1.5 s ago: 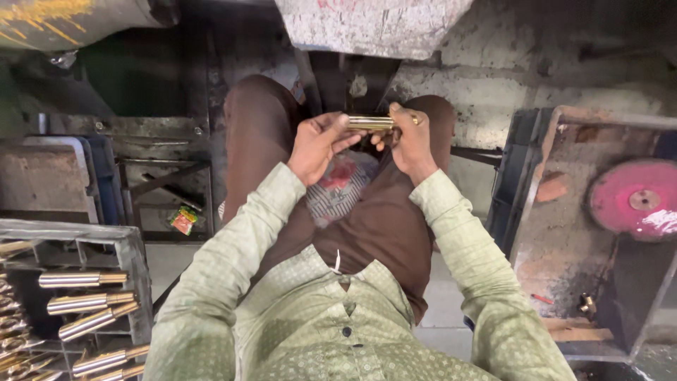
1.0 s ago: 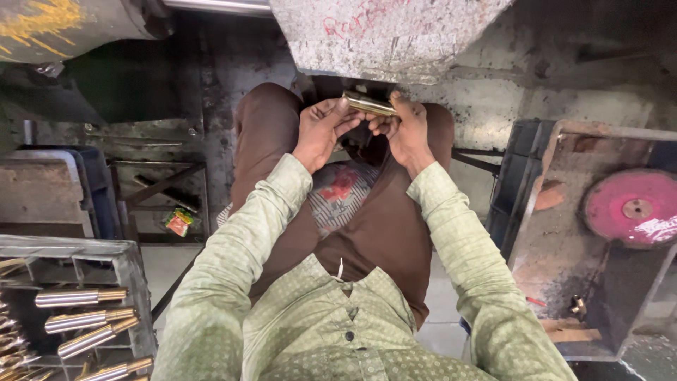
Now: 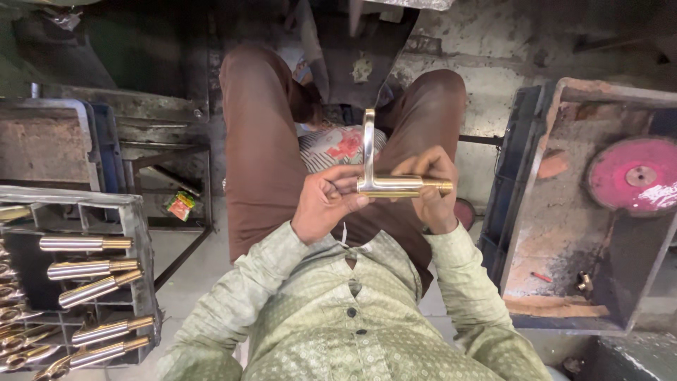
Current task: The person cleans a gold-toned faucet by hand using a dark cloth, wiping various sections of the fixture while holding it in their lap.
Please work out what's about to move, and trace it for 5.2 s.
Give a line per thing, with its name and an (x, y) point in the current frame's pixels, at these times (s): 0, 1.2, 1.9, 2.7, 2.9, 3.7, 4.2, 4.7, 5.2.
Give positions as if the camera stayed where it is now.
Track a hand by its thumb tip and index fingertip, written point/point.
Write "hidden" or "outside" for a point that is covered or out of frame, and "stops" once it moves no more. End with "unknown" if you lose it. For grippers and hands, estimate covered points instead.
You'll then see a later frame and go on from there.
L-shaped brass faucet part: (394, 186) (377, 71) (370, 67) (382, 214) (382, 217) (376, 222) (280, 217) (237, 223) (86, 244)
left hand: (364, 198)/(369, 170) (350, 67)/(362, 71) (346, 66)/(359, 75) (348, 212)/(363, 183) (346, 212)/(366, 188) (338, 206)/(364, 192) (261, 210)/(264, 189) (241, 239)/(214, 222) (71, 236)/(79, 210)
right hand: (428, 184)/(417, 174) (399, 56)/(393, 63) (392, 56)/(386, 65) (403, 214)/(392, 201) (394, 227)/(393, 204) (362, 239)/(384, 204) (282, 223)/(282, 201) (240, 218)/(234, 209) (328, 135)/(319, 133)

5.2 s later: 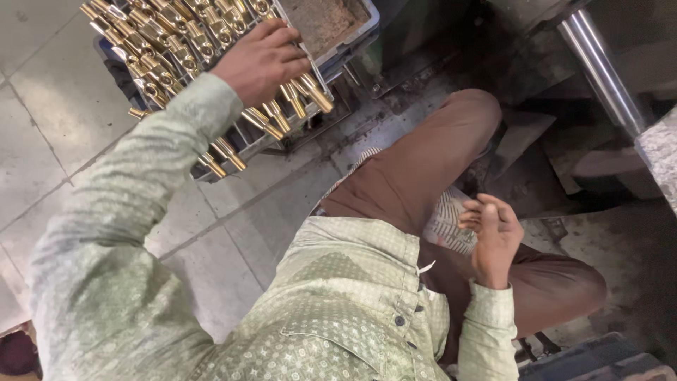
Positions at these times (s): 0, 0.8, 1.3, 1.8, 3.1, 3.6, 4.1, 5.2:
L-shaped brass faucet part: (309, 89) (304, 81) (302, 76) (300, 70) (297, 78) stops
black smartphone: hidden hidden hidden hidden (245, 81) outside (326, 18) (356, 18)
left hand: (285, 69)/(311, 63) (286, 65)/(291, 60) (286, 61)/(285, 59) (277, 53)/(305, 42) (218, 94)/(214, 97) (221, 0)/outside outside (358, 2)/(364, 2)
right hand: (490, 206)/(481, 197) (501, 215)/(488, 210) (499, 215)/(486, 210) (501, 214)/(487, 210) (495, 223)/(483, 220) stops

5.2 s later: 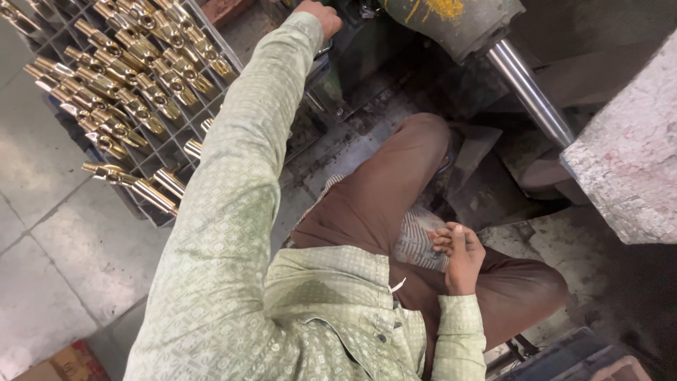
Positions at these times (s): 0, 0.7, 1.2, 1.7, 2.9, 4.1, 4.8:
L-shaped brass faucet part: (257, 120) (257, 120) (250, 104) (310, 128) (565, 342) (517, 301) (554, 237)
black smartphone: (323, 44) (318, 24) stops
left hand: (323, 30)/(329, 29) (234, 93)/(227, 76) (259, 110)/(221, 90) (285, 128)/(266, 86) (335, 168)/(334, 160) (505, 246)/(509, 254) (510, 182)/(504, 189)
right hand: (459, 228)/(450, 226) (467, 228)/(457, 227) (464, 223)/(453, 220) (454, 224)/(447, 219) (574, 328)/(535, 275) (520, 275)/(459, 263) (492, 237)/(510, 227)

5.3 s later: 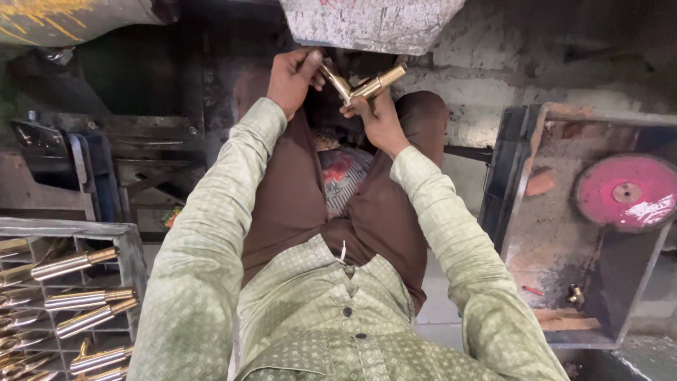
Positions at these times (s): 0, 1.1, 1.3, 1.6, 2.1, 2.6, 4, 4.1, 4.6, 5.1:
left hand: (318, 54)/(326, 62) (316, 50)/(316, 51) (317, 51)/(319, 55) (318, 53)/(322, 57) (318, 55)/(323, 59) (325, 51)/(328, 63) (324, 56)/(329, 70) (322, 57)/(328, 70) (318, 60)/(324, 63) (317, 62)/(322, 62)
right hand: (356, 98)/(360, 89) (349, 92)/(342, 88) (348, 92)/(341, 87) (349, 92)/(341, 87) (351, 91)/(343, 87) (360, 89)/(357, 91) (365, 89)/(370, 83) (365, 89)/(370, 82) (363, 84)/(368, 78) (362, 83)/(365, 77)

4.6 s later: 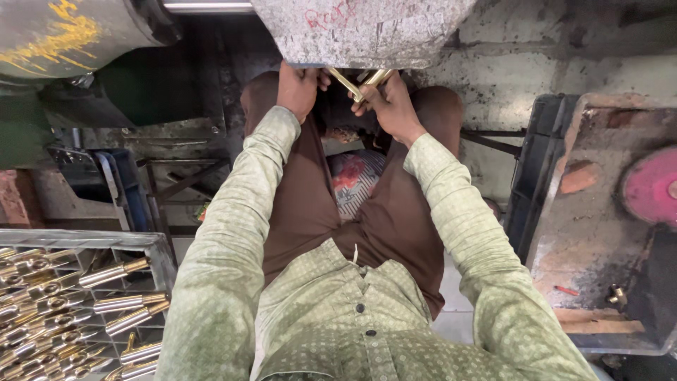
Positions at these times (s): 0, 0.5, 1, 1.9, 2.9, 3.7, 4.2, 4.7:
L-shaped brass faucet part: (367, 87) (367, 89) (368, 87) (378, 227) (366, 83) (364, 82) (364, 83) (380, 108)
left hand: (316, 62)/(323, 64) (316, 63)/(321, 63) (314, 62)/(322, 65) (325, 195)/(339, 173) (314, 57)/(322, 62) (313, 56)/(319, 57) (314, 57)/(320, 60) (328, 76)/(337, 81)
right hand: (365, 86)/(370, 78) (364, 84)/(367, 76) (366, 87)/(368, 79) (369, 235)/(393, 212) (360, 89)/(364, 77) (358, 81)/(362, 75) (359, 82)/(361, 75) (373, 113)/(375, 106)

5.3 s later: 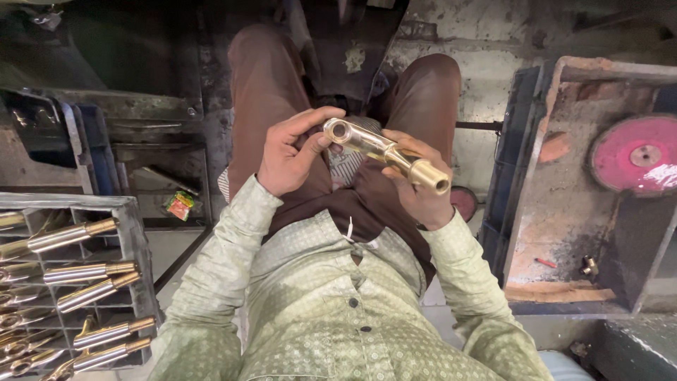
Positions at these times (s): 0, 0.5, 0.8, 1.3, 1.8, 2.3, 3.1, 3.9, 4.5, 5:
L-shaped brass faucet part: (391, 155) (384, 105) (371, 51) (364, 52) (364, 55) (375, 61) (381, 160) (381, 158) (376, 160) (367, 156)
left hand: (331, 136)/(340, 114) (324, 87)/(331, 65) (328, 20)/(331, 26) (318, 27)/(322, 25) (319, 30)/(323, 31) (333, 35)/(336, 38) (330, 128)/(342, 117) (336, 121)/(333, 104) (379, 183)/(378, 161) (366, 185)/(367, 162)
right hand: (382, 170)/(404, 141) (380, 122)/(381, 105) (368, 53)/(371, 50) (362, 51)/(364, 48) (363, 50)/(366, 48) (369, 61)/(371, 60) (371, 174)/(393, 151) (374, 177)/(395, 151) (397, 185)/(421, 151) (543, 139)/(555, 158)

